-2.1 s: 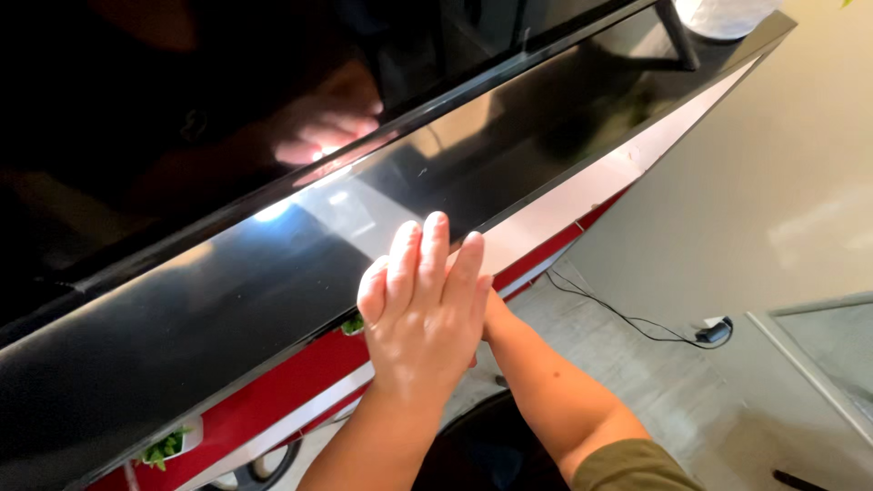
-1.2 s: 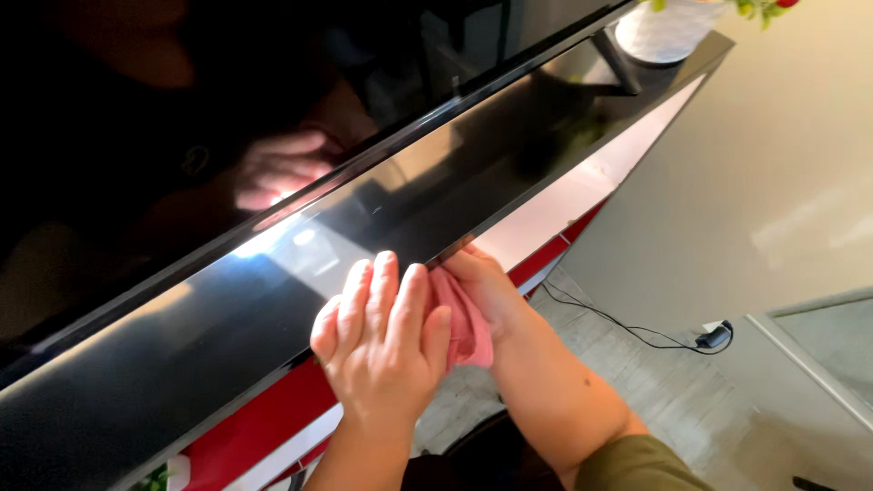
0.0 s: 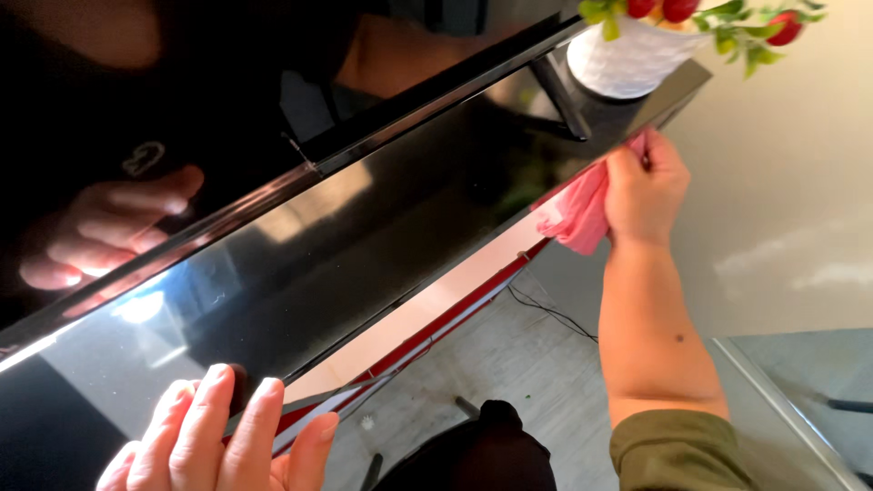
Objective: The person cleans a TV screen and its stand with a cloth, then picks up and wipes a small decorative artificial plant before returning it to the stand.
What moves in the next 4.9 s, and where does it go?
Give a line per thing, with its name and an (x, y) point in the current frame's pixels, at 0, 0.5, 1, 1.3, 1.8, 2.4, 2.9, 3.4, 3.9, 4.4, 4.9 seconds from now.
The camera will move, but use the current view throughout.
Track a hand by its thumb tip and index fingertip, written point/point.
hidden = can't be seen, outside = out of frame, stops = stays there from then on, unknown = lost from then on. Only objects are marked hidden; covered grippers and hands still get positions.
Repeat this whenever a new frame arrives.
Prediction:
pink cloth: (581, 207) (554, 260) (533, 300) (527, 303) (519, 307) (510, 313) (520, 277) (515, 208) (507, 234) (458, 263) (357, 328)
left hand: (328, 414)/(263, 384) (334, 403)/(273, 387) (340, 404)/(284, 375) (298, 387)/(271, 364) (282, 409)/(261, 383) (273, 415)/(238, 397) (277, 382)/(241, 375) (466, 262)/(474, 222) (458, 278)/(466, 251) (304, 383)/(301, 384) (293, 379)/(293, 364)
right hand: (613, 145)/(613, 129) (526, 230)/(521, 233) (506, 262)/(497, 261) (378, 354)/(366, 344) (271, 360)/(253, 370) (488, 267)/(479, 253) (503, 246)/(514, 242) (516, 207)/(516, 200) (506, 205)/(511, 198) (454, 273)/(438, 265) (369, 355)/(359, 346)

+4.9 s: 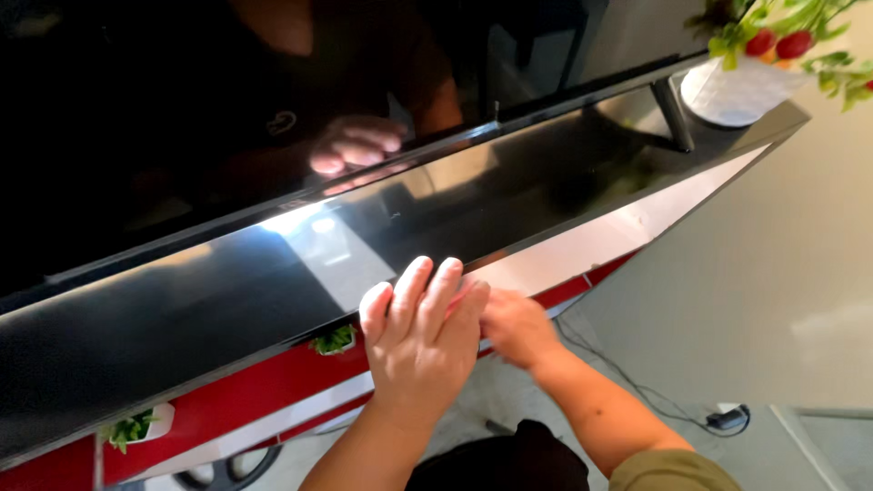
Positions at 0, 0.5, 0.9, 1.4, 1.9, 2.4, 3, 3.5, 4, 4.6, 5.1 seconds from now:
pink cloth: (467, 296) (630, 311) (776, 243) (814, 112) (616, 164) (627, 108) (594, 110) (365, 233) (112, 373) outside outside
left hand: (466, 299)/(476, 283) (469, 334)/(466, 301) (479, 366)/(470, 313) (559, 286)/(552, 221) (551, 277)/(549, 216) (582, 304)/(576, 235) (491, 371)/(471, 303) outside/(224, 452) outside/(33, 486) outside outside
right hand: (475, 321)/(465, 312) (647, 316)/(645, 286) (777, 220)/(812, 185) (820, 124)/(809, 84) (709, 242)/(665, 214) (661, 135)/(650, 104) (635, 155)/(607, 116) (400, 266)/(373, 262) (176, 421)/(143, 394) outside (43, 475)/(37, 458)

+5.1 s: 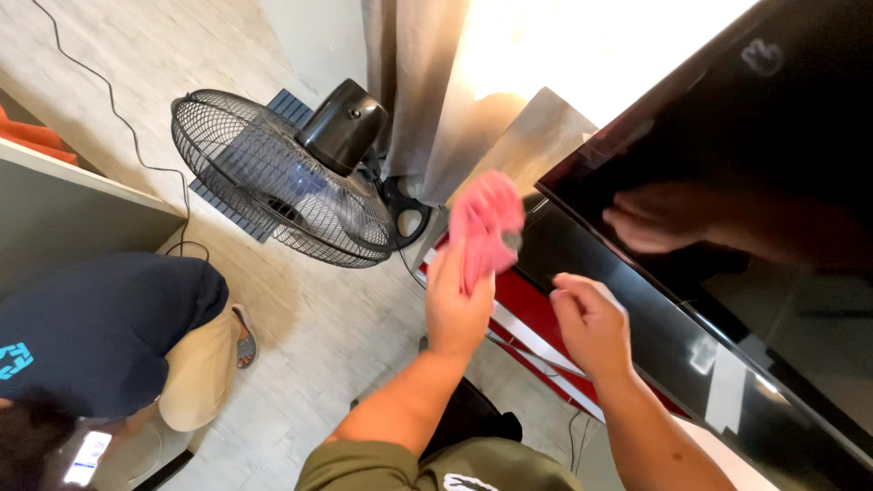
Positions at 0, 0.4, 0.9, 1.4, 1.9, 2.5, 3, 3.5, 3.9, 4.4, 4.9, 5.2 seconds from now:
pink cloth: (484, 225) (499, 194) (556, 113) (511, 179) (525, 257) (553, 243) (551, 237) (674, 344) (634, 318) (696, 360) (756, 424) (773, 422)
left hand: (488, 273)/(465, 236) (491, 238)/(488, 200) (545, 141)/(558, 97) (476, 200)/(497, 182) (514, 299)/(514, 264) (554, 293)/(547, 261) (556, 295)/(556, 267) (556, 307)/(559, 274) (588, 320)/(598, 288) (634, 354)/(648, 321) (683, 393)/(702, 368) (733, 439)/(756, 417)
right hand: (554, 296)/(552, 283) (531, 275)/(534, 259) (523, 270)/(529, 251) (529, 271)/(534, 253) (549, 318)/(556, 302) (552, 309)/(553, 271) (549, 262)/(563, 236) (691, 356)/(702, 355) (645, 372)/(648, 358) (710, 398)/(704, 400) (742, 455)/(754, 451) (723, 446)/(733, 446)

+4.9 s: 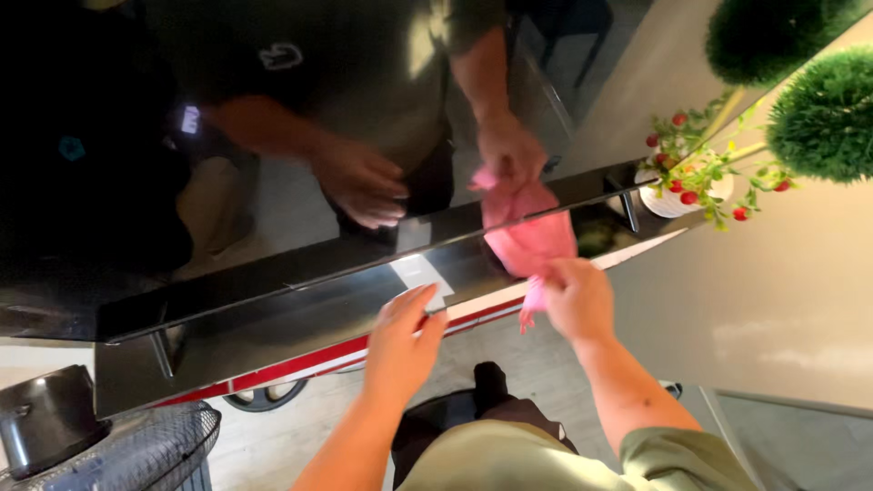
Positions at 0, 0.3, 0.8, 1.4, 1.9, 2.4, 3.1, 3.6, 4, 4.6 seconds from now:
pink cloth: (532, 247) (517, 250) (467, 325) (597, 259) (561, 219) (423, 254) (261, 315) (258, 322) (86, 309) outside
left hand: (443, 315)/(434, 285) (506, 295)/(500, 265) (473, 311)/(461, 283) (498, 326)/(493, 296) (458, 332)/(451, 301) (415, 305)/(422, 295) (242, 324)/(239, 320) (258, 326)/(244, 319) (133, 336)/(128, 338) outside
right hand: (548, 274)/(550, 263) (522, 293)/(526, 286) (491, 361)/(489, 342) (608, 246)/(609, 220) (571, 213)/(583, 199) (434, 256)/(442, 243) (405, 329)/(404, 314) (383, 351)/(381, 330) (383, 354)/(381, 331) (383, 334)/(383, 313)

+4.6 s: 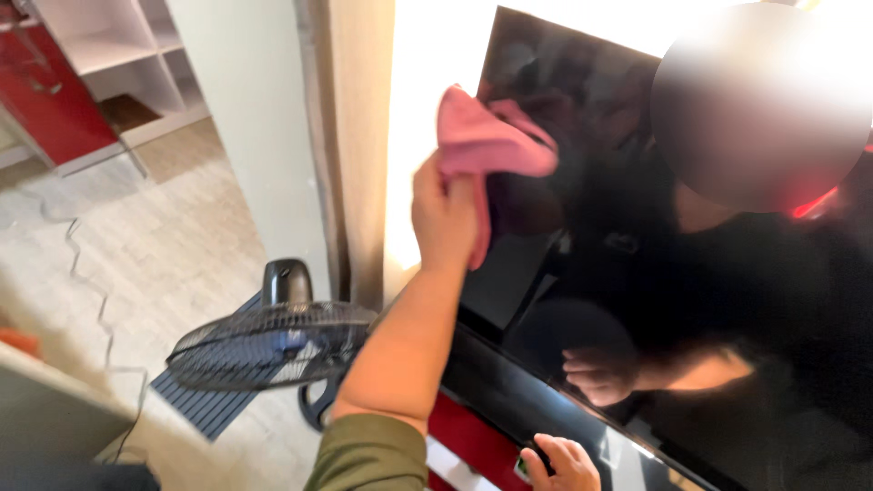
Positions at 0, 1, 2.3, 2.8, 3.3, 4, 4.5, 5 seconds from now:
pink cloth: (480, 147) (767, 116) outside outside outside (836, 461) outside (855, 335)
left hand: (470, 165)/(474, 156) (736, 140)/(767, 96) outside (871, 257)/(774, 216) outside/(841, 201) (598, 464)/(599, 438) (569, 396)/(570, 385) (577, 408)/(577, 399)
right hand: (525, 451)/(540, 437) (566, 430)/(575, 414) outside outside outside (846, 484)/(864, 485) outside (806, 389)/(818, 370)

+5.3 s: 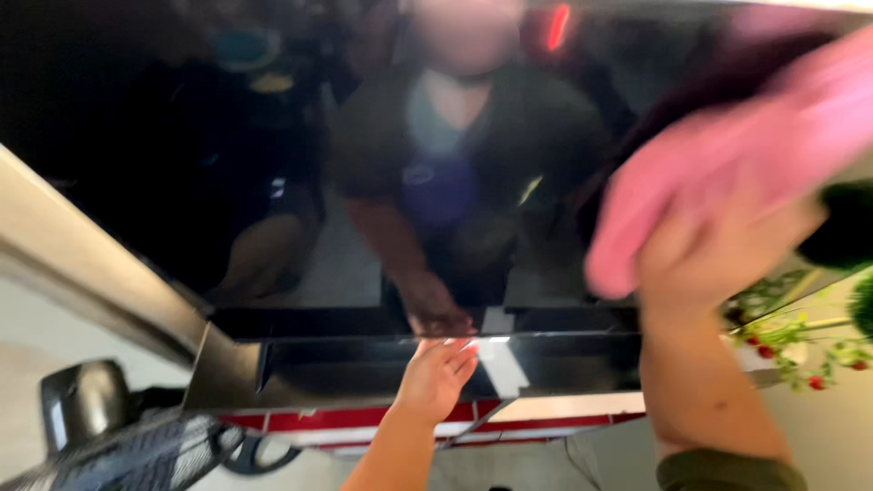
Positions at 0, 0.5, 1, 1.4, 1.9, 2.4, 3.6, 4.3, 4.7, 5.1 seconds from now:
pink cloth: (709, 164) (490, 329) (395, 160) (365, 197) (273, 314) (384, 318) (592, 321) (728, 311) (599, 301) (573, 305)
left hand: (449, 342)/(445, 329) (446, 350)/(443, 325) (434, 348)/(433, 329) (427, 345)/(425, 329) (431, 348)/(431, 323) (440, 357)/(428, 321) (395, 347)/(384, 323) (417, 340)/(403, 316) (427, 338)/(412, 312) (432, 334)/(421, 310)
right hand: (647, 209)/(693, 179) (488, 348)/(482, 338) (408, 230)/(400, 203) (359, 273)/(354, 259) (283, 344)/(267, 333) (395, 347)/(390, 343) (602, 336)/(617, 334) (701, 317)/(726, 315) (629, 312)/(634, 306) (607, 317)/(608, 309)

